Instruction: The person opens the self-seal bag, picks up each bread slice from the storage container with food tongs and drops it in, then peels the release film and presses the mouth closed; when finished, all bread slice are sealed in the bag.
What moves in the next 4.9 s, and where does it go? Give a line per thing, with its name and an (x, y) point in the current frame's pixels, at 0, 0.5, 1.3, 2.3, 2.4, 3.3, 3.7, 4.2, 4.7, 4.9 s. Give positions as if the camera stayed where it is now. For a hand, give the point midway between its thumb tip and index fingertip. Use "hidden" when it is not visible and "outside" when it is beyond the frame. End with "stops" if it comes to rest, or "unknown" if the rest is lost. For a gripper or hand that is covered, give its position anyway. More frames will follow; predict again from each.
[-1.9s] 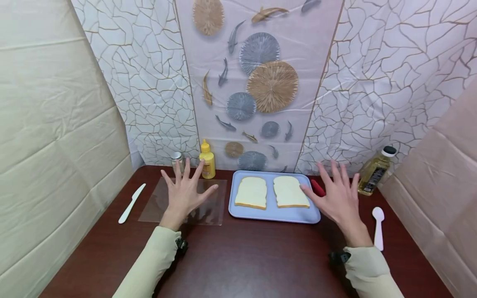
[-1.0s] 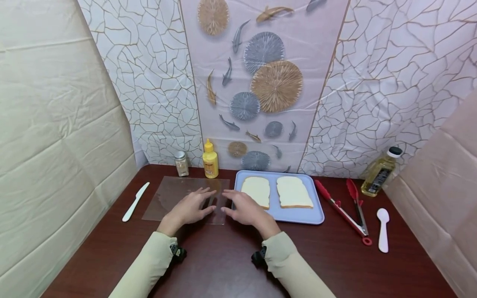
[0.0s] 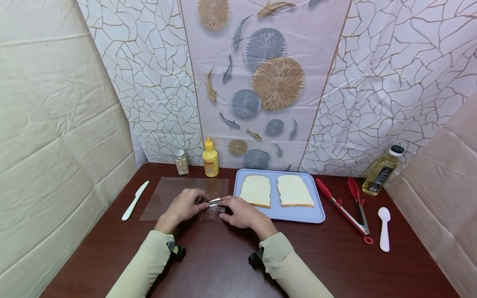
left hand: (214, 202) (212, 191) (211, 182) (207, 187) stops
right hand: (224, 208) (228, 206) (224, 211) (221, 205) (224, 203) (313, 198) (350, 197) (355, 208) (356, 205) (353, 204)

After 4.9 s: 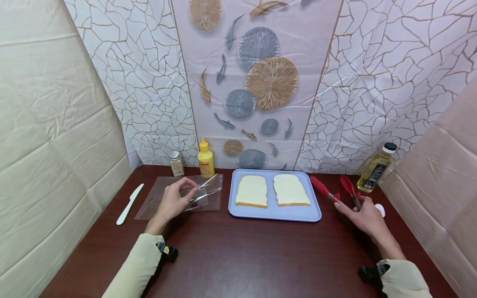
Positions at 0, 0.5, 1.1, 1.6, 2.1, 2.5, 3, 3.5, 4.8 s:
red-tipped metal food tongs: (344, 200) (328, 199) (316, 210) (312, 211) (309, 213) (312, 206) (314, 204) (316, 201) (280, 193)
white bread slice: (291, 190) (291, 190) (291, 190) (291, 190) (291, 188) (286, 183) (285, 183) (285, 181) (246, 180)
right hand: (349, 202) (335, 202) (324, 214) (320, 216) (317, 221) (322, 211) (321, 207) (324, 204) (290, 197)

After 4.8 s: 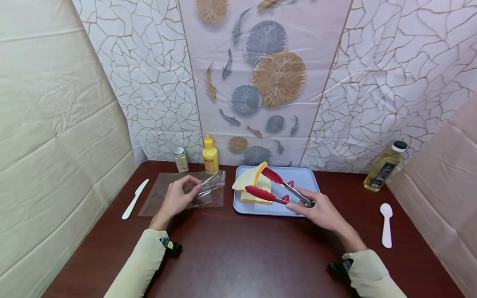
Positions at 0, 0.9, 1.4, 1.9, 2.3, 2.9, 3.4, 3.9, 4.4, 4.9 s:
red-tipped metal food tongs: (286, 192) (291, 200) (294, 197) (286, 197) (276, 197) (261, 195) (251, 195) (246, 195) (246, 196) (242, 197)
white bread slice: (250, 178) (257, 187) (256, 184) (246, 184) (235, 186) (220, 188) (211, 189) (205, 190) stops
left hand: (206, 184) (206, 184) (205, 183) (205, 182) (204, 183) (201, 180) (200, 181) (196, 180) (199, 182) (202, 183)
right hand: (296, 195) (303, 201) (304, 199) (295, 200) (284, 198) (271, 196) (261, 196) (256, 196) (255, 197) (252, 198)

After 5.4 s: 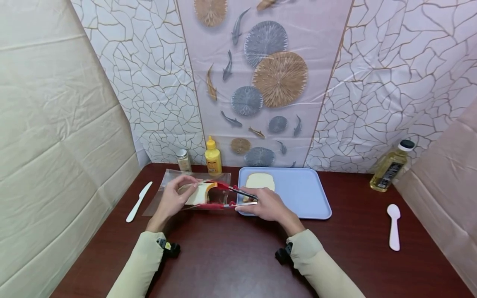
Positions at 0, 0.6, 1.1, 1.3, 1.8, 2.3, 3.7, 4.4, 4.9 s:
red-tipped metal food tongs: (232, 196) (229, 198) (227, 198) (227, 198) (235, 198) (239, 197) (297, 201) stops
white bread slice: (259, 185) (259, 185) (259, 185) (259, 185) (259, 185) (259, 185) (268, 185) (273, 183) (271, 181)
left hand: (203, 184) (203, 184) (207, 189) (207, 189) (208, 189) (210, 191) (208, 187) stops
right hand: (242, 198) (239, 198) (237, 199) (238, 200) (244, 200) (249, 198) (306, 203) (308, 205) (305, 201)

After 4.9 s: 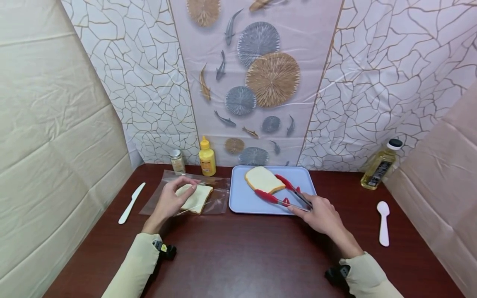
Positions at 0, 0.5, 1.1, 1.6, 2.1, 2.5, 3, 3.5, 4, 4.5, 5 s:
red-tipped metal food tongs: (291, 196) (290, 194) (280, 200) (269, 201) (271, 201) (266, 199) (268, 198) (266, 198) (257, 198) (241, 197) (229, 196)
white bread slice: (264, 180) (261, 177) (243, 191) (231, 195) (232, 196) (228, 195) (230, 194) (228, 194) (220, 195) (207, 194) (199, 192)
right hand: (299, 200) (300, 197) (289, 202) (279, 203) (280, 203) (277, 199) (279, 198) (277, 199) (268, 198) (252, 197) (239, 196)

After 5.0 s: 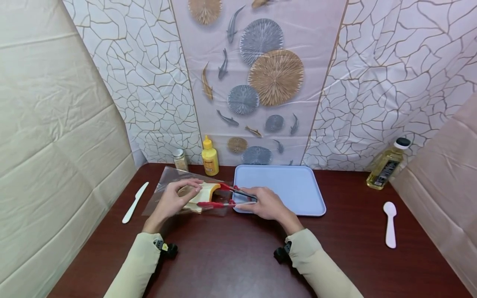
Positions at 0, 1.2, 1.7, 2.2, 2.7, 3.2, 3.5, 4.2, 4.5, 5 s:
red-tipped metal food tongs: (232, 196) (224, 198) (237, 198) (277, 194) (337, 192) (356, 194) (354, 195) (353, 200) stops
left hand: (206, 189) (208, 191) (210, 192) (211, 191) (211, 192) (211, 192) (211, 191) (210, 192) (212, 190) (227, 179)
right hand: (242, 196) (233, 199) (247, 200) (288, 199) (344, 199) (364, 199) (362, 200) (362, 203) (351, 188) (270, 191)

